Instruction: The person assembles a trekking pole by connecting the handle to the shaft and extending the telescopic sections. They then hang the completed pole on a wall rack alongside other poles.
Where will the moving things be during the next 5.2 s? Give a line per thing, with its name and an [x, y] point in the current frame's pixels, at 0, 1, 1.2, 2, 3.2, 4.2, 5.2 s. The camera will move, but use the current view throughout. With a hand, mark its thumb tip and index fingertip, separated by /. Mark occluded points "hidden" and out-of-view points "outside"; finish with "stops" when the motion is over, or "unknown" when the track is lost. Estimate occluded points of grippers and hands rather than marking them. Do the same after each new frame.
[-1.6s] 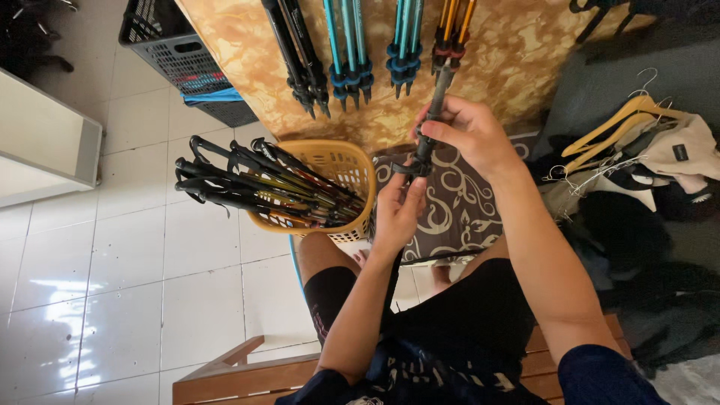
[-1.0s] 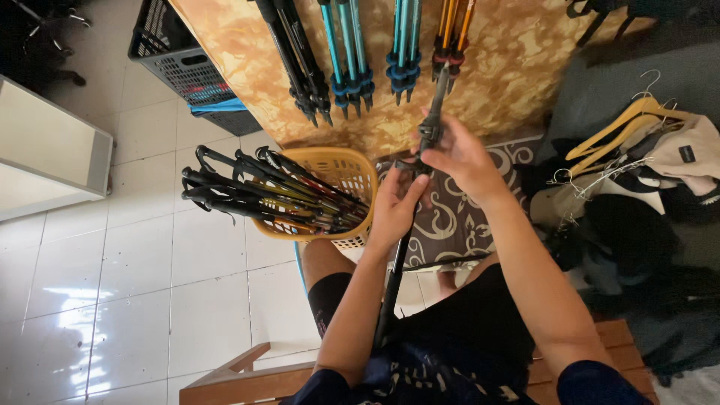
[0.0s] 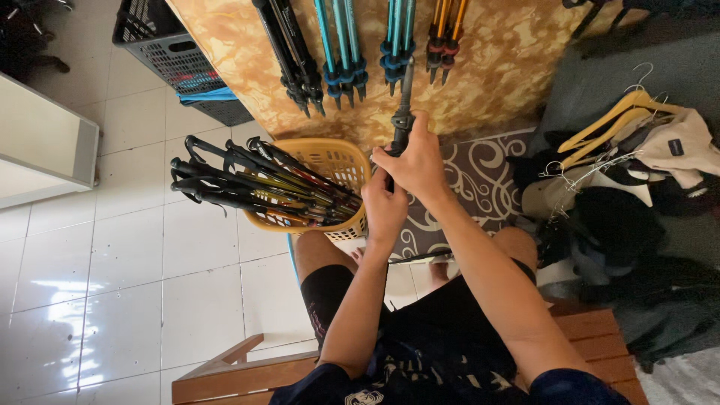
black trekking pole: [389, 208] [380, 211] [382, 209] [386, 212] [388, 213] [394, 223] [399, 214]
left hand: [398, 170]/[403, 165] [384, 155]/[393, 169] [388, 158]/[396, 165] [395, 162]/[403, 160] [398, 166]/[400, 156] [407, 173]/[408, 186] [414, 187]/[411, 195]
right hand: [371, 153]/[400, 124] [392, 152]/[393, 146] [398, 153]/[398, 145] [402, 156]/[402, 147] [407, 154]/[408, 147] [405, 135]/[411, 88] [429, 84]/[420, 78]

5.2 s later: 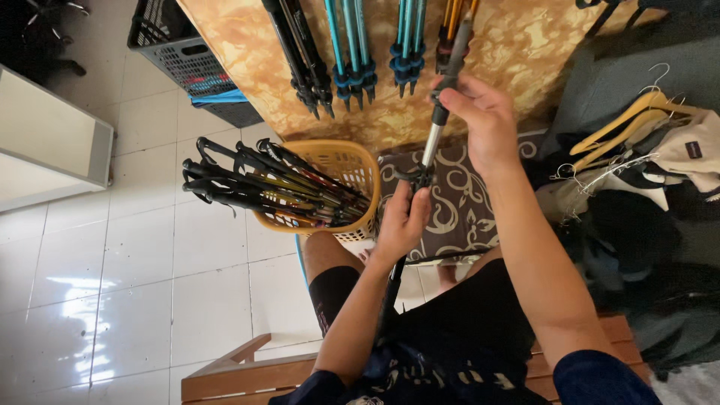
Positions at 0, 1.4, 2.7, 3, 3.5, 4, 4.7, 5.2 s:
black trekking pole: [409, 219] [403, 227] [417, 220] [415, 217] [415, 218] [413, 215] [404, 225] [385, 219]
left hand: [426, 193]/[422, 201] [421, 184]/[430, 175] [435, 202]/[431, 165] [433, 199]/[427, 161] [431, 197]/[425, 162] [427, 193]/[423, 158] [418, 185]/[422, 166] [402, 171]/[408, 168]
right hand: [443, 92]/[434, 85] [416, 140]/[424, 113] [464, 107]/[446, 96] [455, 110]/[443, 97] [441, 105]/[446, 102] [427, 107]/[444, 105] [405, 138]/[407, 131] [389, 118]/[395, 115]

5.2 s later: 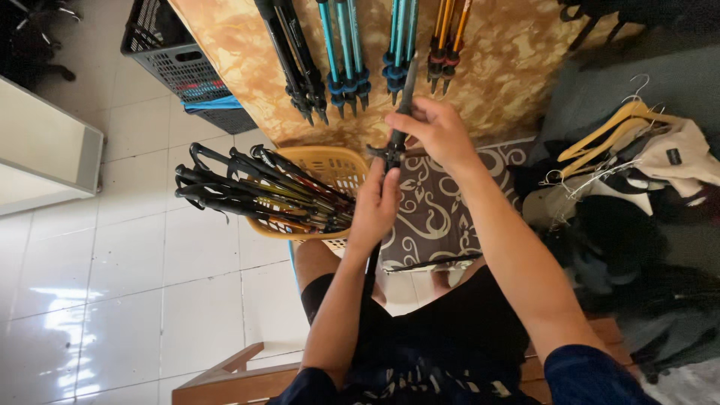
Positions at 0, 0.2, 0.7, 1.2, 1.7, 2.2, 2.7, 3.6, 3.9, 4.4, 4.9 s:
black trekking pole: [380, 219] [374, 227] [371, 261] [370, 268] [371, 270] [372, 264] [376, 251] [384, 249] [381, 249] [380, 243] [380, 238]
left hand: [396, 173]/[402, 169] [392, 181]/[397, 186] [381, 226]/[388, 215] [381, 226]/[385, 210] [384, 229]/[386, 236] [385, 217]/[392, 222] [386, 214]/[389, 194] [396, 209]/[403, 217] [391, 206]/[400, 213] [395, 194]/[402, 200] [391, 192]/[404, 198]
right hand: [382, 120]/[387, 117] [379, 132]/[382, 130] [374, 184]/[379, 186] [378, 187]/[379, 186] [381, 199]/[391, 203] [391, 205]/[401, 186] [393, 208]/[395, 200] [403, 206]/[402, 202] [397, 204]/[400, 200] [404, 185]/[402, 193] [398, 184]/[403, 185]

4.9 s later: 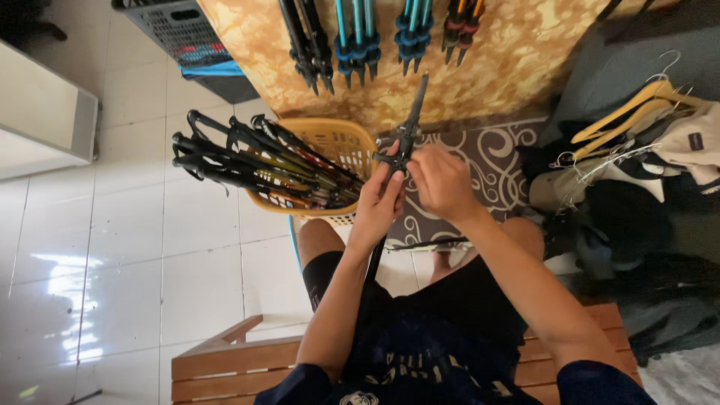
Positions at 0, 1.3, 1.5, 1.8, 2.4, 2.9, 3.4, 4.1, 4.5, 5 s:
black trekking pole: [384, 219] [377, 215] [379, 221] [381, 220] [383, 220] [381, 221] [383, 224] [299, 188] [310, 106] [361, 96]
left hand: [398, 170]/[411, 178] [392, 176]/[391, 174] [395, 181]/[391, 179] [398, 182]/[398, 199] [398, 182]/[393, 194] [399, 183]/[393, 191] [400, 185]/[394, 193] [382, 173]/[372, 160] [380, 168]/[378, 154] [390, 157]/[384, 139]
right hand: [405, 162]/[411, 164] [382, 155]/[398, 139] [380, 167]/[398, 132] [386, 163]/[399, 129] [385, 164]/[399, 130] [378, 163]/[398, 138] [385, 166]/[406, 146] [388, 171]/[378, 155] [388, 165]/[378, 160] [401, 153]/[390, 153]

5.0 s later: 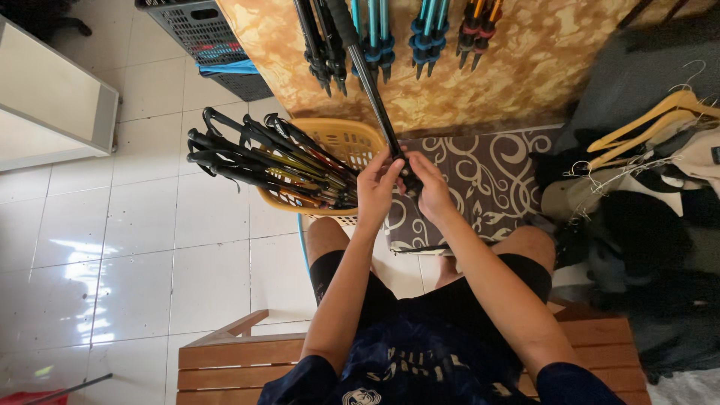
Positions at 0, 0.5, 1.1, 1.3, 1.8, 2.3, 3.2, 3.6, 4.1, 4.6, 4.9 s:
black trekking pole: [374, 99] [362, 93] [366, 103] [364, 106] [367, 98] [388, 133] [387, 165] [395, 174] [388, 183] [395, 174] [397, 174]
left hand: [400, 161]/[395, 143] [380, 142]/[371, 121] [374, 134]/[376, 113] [370, 134]/[372, 113] [373, 136]/[375, 118] [389, 154]/[387, 141] [389, 143]/[385, 131] [391, 152]/[393, 140] [394, 151]/[391, 131] [402, 135]/[406, 113] [402, 130]/[406, 124]
right hand: [412, 157]/[401, 156] [381, 189]/[400, 177] [392, 208]/[395, 174] [389, 205]/[391, 179] [384, 211]/[387, 186] [388, 164]/[391, 137] [393, 154]/[391, 139] [395, 141]/[391, 111] [397, 148]/[387, 141] [389, 119]/[394, 125] [391, 115]/[412, 130]

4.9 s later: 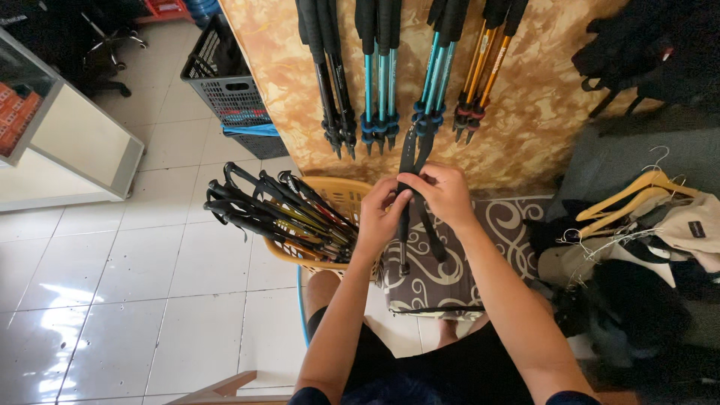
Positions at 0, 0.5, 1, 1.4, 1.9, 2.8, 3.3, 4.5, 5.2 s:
black trekking pole: [404, 228] [393, 233] [384, 231] [383, 234] [386, 231] [403, 239] [410, 235] [384, 240] [357, 216]
left hand: [409, 190]/[412, 186] [403, 186]/[398, 194] [390, 201]/[387, 205] [390, 200]/[389, 204] [386, 196]/[391, 199] [405, 199]/[403, 193] [401, 197]/[402, 194] [397, 233]/[384, 218] [357, 171]/[351, 157]
right hand: [400, 178]/[417, 191] [416, 177]/[416, 171] [462, 149]/[466, 141] [456, 155]/[460, 147] [410, 188]/[403, 191] [414, 197]/[411, 191] [427, 207]/[429, 202] [365, 205]/[363, 186] [339, 99]/[329, 89]

